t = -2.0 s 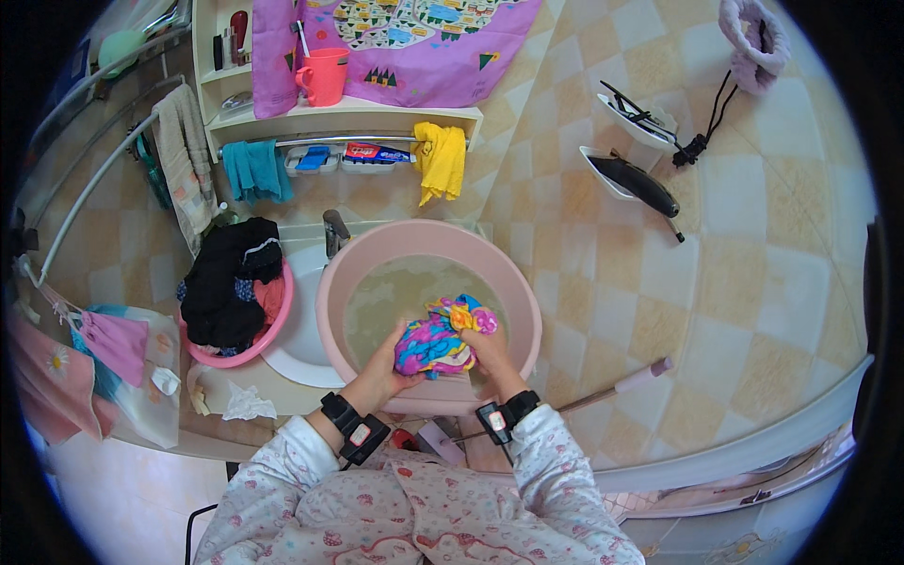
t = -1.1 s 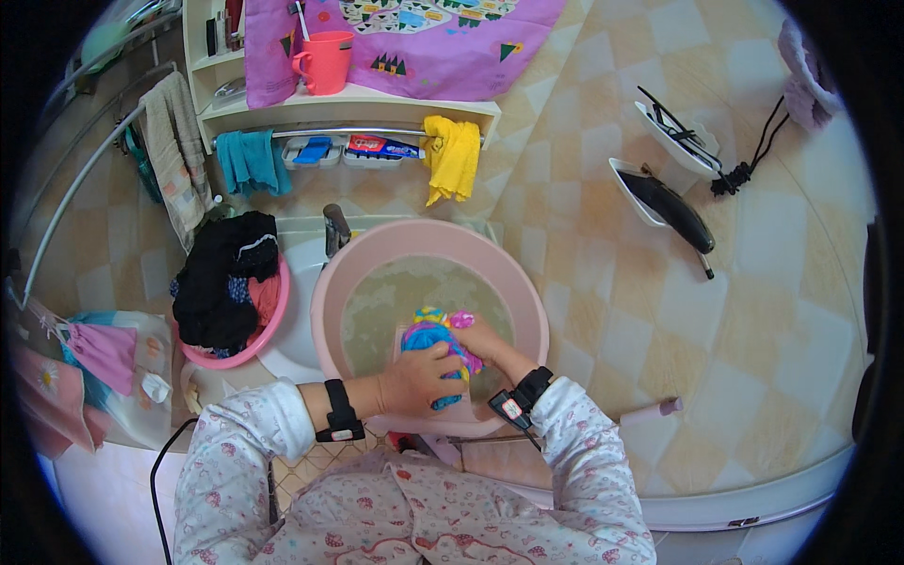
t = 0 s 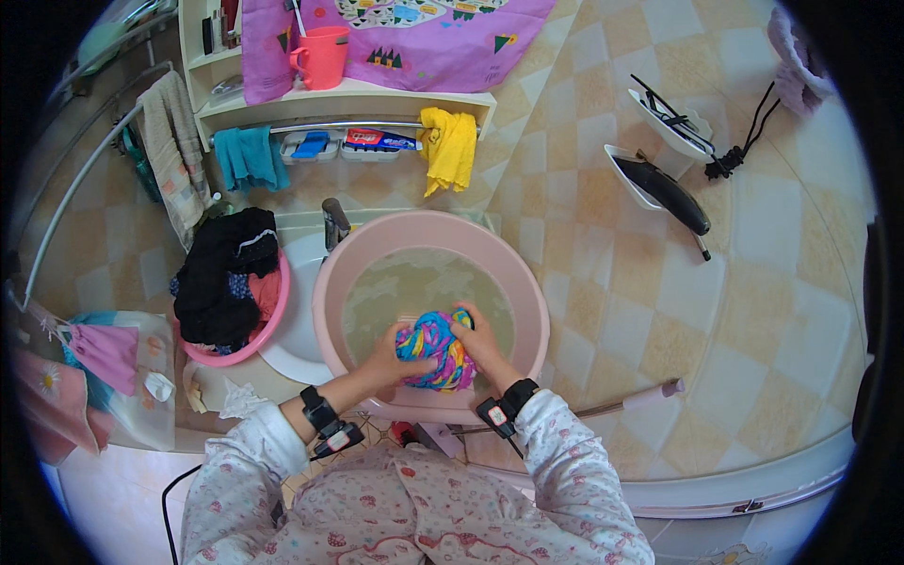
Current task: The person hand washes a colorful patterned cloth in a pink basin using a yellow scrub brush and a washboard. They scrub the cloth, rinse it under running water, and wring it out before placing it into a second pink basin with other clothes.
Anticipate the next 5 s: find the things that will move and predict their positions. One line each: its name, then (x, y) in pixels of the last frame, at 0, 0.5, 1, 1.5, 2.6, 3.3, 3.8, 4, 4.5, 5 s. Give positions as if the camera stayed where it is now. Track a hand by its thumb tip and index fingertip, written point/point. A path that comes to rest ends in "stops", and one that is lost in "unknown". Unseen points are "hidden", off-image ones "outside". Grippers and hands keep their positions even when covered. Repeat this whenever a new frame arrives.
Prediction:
colorful patterned cloth: (435, 350) (431, 352) (436, 354) (442, 351) (433, 355) (445, 361) (450, 362) (450, 361) (434, 368) (436, 356)
left hand: (429, 354)/(410, 327) (428, 360)/(425, 322) (419, 382)/(425, 336) (428, 364)/(423, 334) (425, 374)/(411, 328) (430, 394)/(438, 370) (436, 390)/(440, 367) (435, 386)/(440, 357) (428, 377)/(427, 341) (415, 398)/(430, 349)
right hand: (448, 328)/(453, 309) (441, 385)/(450, 316) (443, 380)/(438, 328) (445, 372)/(433, 326) (433, 345)/(454, 320) (439, 334)/(443, 333) (426, 336)/(438, 343) (426, 332)/(429, 336) (450, 352)/(453, 332) (440, 359)/(448, 330)

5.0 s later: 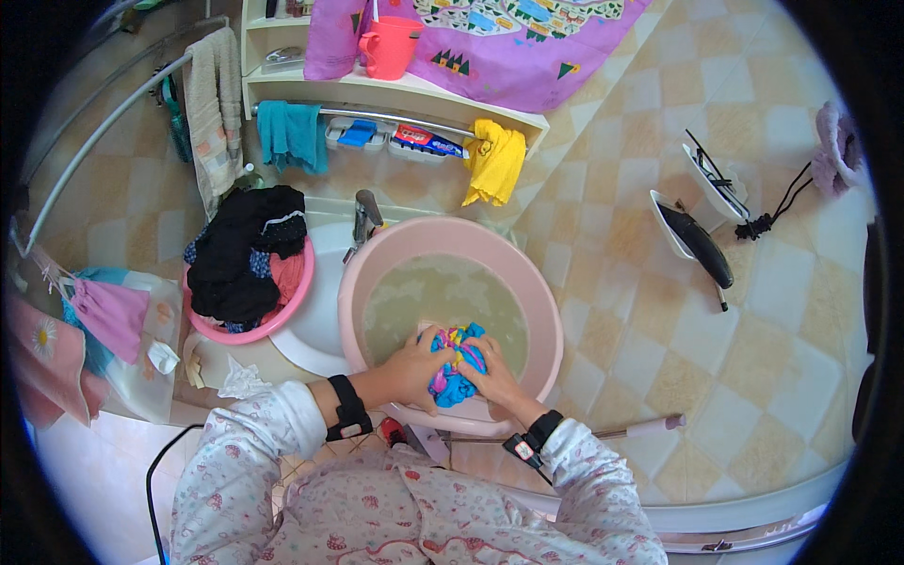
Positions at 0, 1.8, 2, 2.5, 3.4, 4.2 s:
colorful patterned cloth: (456, 364) (425, 330) (377, 302) (234, 248) (232, 258) (232, 258)
left hand: (430, 403)/(452, 357) (416, 346)/(420, 301) (363, 321)/(362, 279) (236, 291)/(218, 244) (353, 334)/(334, 314) (355, 355)/(337, 345)
right hand: (458, 368)/(469, 340) (437, 309)/(435, 302) (387, 283)/(390, 266) (253, 259)/(250, 220) (502, 351)/(518, 331) (542, 395)/(554, 381)

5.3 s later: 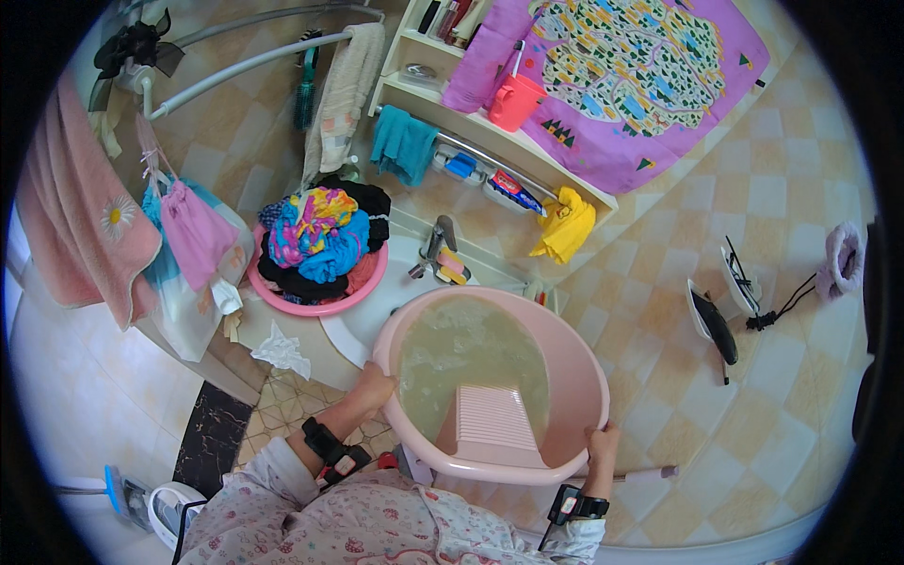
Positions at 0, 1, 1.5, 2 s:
pale pink washboard basin: (490, 384) (492, 374) (491, 368) (489, 363)
right hand: (588, 429)/(593, 419) (597, 407)/(601, 397) (601, 393)/(604, 385) (605, 380)/(606, 372)

